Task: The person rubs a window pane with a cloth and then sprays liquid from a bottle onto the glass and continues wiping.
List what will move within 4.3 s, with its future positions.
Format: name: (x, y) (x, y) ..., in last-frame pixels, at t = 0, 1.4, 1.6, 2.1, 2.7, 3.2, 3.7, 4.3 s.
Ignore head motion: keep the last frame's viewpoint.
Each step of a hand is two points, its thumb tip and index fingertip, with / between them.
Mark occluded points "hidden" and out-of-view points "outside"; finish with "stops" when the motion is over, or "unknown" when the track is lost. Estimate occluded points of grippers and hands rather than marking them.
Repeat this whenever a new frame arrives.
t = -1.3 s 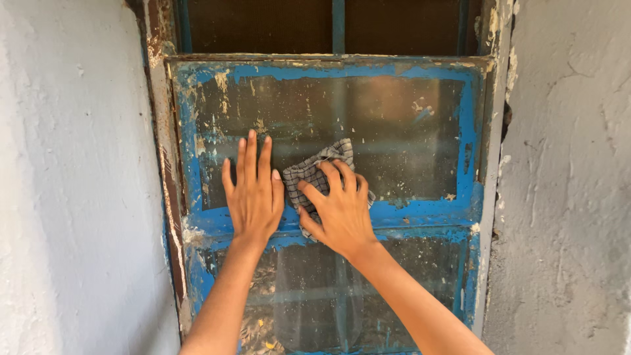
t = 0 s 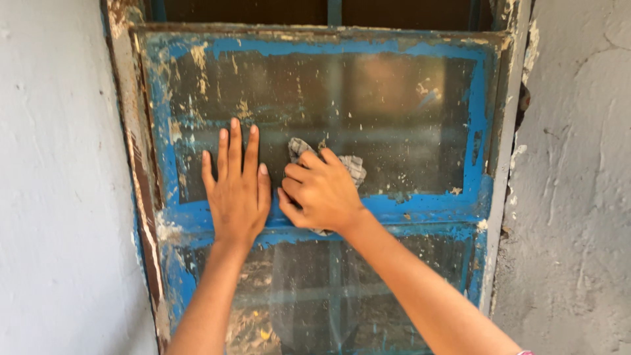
grey checked cloth: (325, 179) (348, 182) (439, 180) (345, 181) (445, 182) (410, 175) (336, 187) (440, 179)
left hand: (260, 166)/(251, 127) (264, 167)/(253, 128) (264, 166)/(253, 128) (263, 167)/(250, 128) (265, 170)/(253, 130) (275, 172)/(250, 128) (260, 168)/(253, 131) (261, 169)/(251, 130)
right hand: (280, 192)/(295, 193) (318, 200)/(329, 196) (410, 184)/(421, 185) (312, 202)/(319, 194) (416, 186)/(425, 187) (377, 180)/(386, 180) (303, 205)/(312, 198) (410, 181)/(419, 181)

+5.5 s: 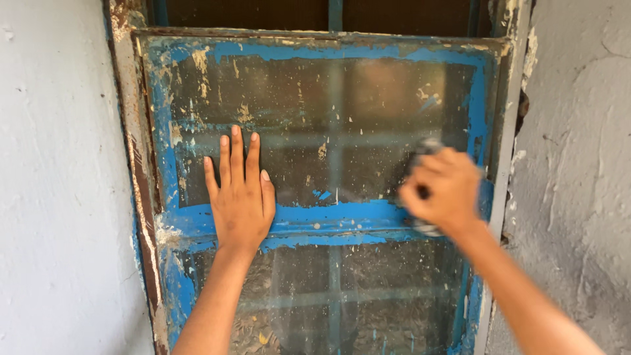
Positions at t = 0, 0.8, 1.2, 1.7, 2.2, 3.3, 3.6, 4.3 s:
grey checked cloth: (436, 184) (440, 186) (440, 183) (338, 188) (467, 186) (471, 185) (455, 181) (348, 189)
right hand: (409, 182)/(417, 187) (411, 191)/(422, 193) (410, 183)/(420, 186) (304, 200)/(315, 198) (439, 183)/(453, 191) (441, 187)/(452, 188) (423, 184)/(433, 188) (319, 204)/(330, 204)

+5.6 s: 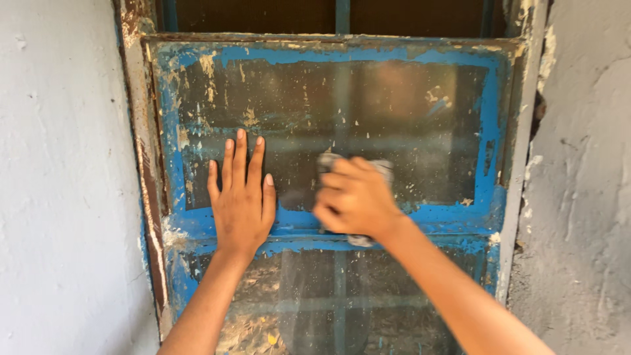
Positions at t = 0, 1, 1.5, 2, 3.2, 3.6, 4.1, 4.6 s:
grey checked cloth: (355, 194) (300, 194) (414, 194) (453, 190) (475, 193) (345, 190) (373, 194) (473, 188)
right hand: (323, 203)/(334, 205) (266, 210)/(275, 204) (384, 201)/(397, 204) (423, 185)/(434, 193) (449, 183)/(464, 195) (310, 197)/(321, 201) (346, 208)/(360, 208) (442, 183)/(460, 198)

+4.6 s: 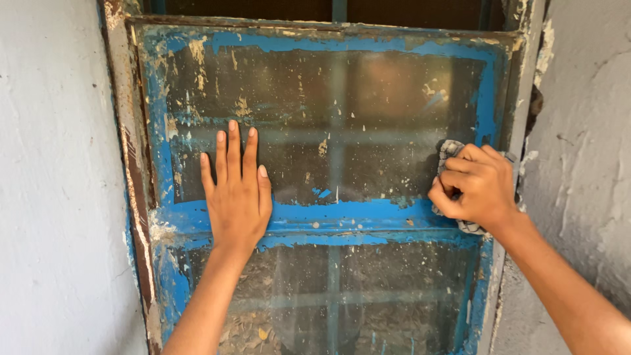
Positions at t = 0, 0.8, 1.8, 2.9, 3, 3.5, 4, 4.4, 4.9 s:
grey checked cloth: (470, 184) (324, 182) (341, 176) (415, 158) (423, 122) (408, 153) (420, 72) (384, 158) (380, 91)
right hand: (439, 180)/(457, 194) (290, 196)/(304, 195) (302, 176)/(310, 180) (387, 134)/(403, 141) (402, 96)/(417, 106) (382, 127)/(401, 138) (397, 41)/(413, 58) (363, 128)/(378, 143) (358, 57)/(375, 73)

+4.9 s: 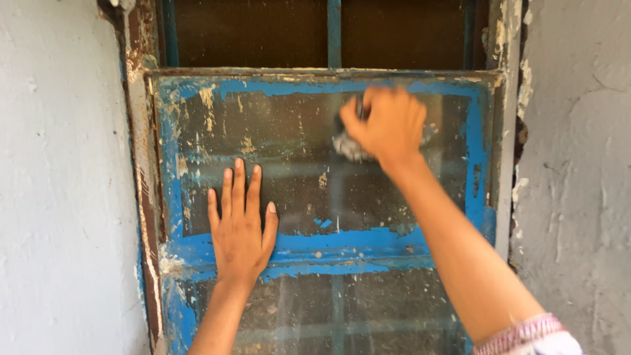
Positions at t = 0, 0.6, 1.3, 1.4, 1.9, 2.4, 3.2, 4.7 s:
grey checked cloth: (373, 131) (370, 228) (374, 132) (378, 168) (404, 178) (415, 161) (441, 230) (449, 159)
left hand: (269, 205)/(254, 167) (269, 206)/(254, 168) (267, 205)/(252, 168) (268, 206)/(252, 167) (270, 207)/(255, 169) (273, 207)/(258, 170) (394, 180)/(393, 139) (391, 178)/(387, 138)
right hand: (351, 102)/(368, 115) (343, 210)/(358, 216) (353, 101)/(370, 116) (359, 138)/(379, 151) (386, 150)/(403, 161) (397, 132)/(414, 144) (419, 213)/(433, 219) (433, 133)/(447, 143)

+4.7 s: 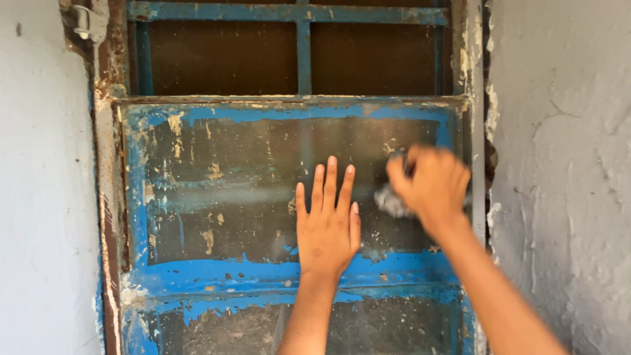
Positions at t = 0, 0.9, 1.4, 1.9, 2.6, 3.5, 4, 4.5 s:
grey checked cloth: (413, 185) (412, 265) (409, 130) (406, 266) (405, 139) (399, 148) (410, 206) (418, 192)
right hand: (396, 159)/(412, 169) (390, 243)/(407, 249) (389, 100)/(405, 111) (386, 244)/(401, 254) (391, 105)/(407, 115) (382, 117)/(397, 126) (392, 178)/(409, 186) (397, 167)/(413, 175)

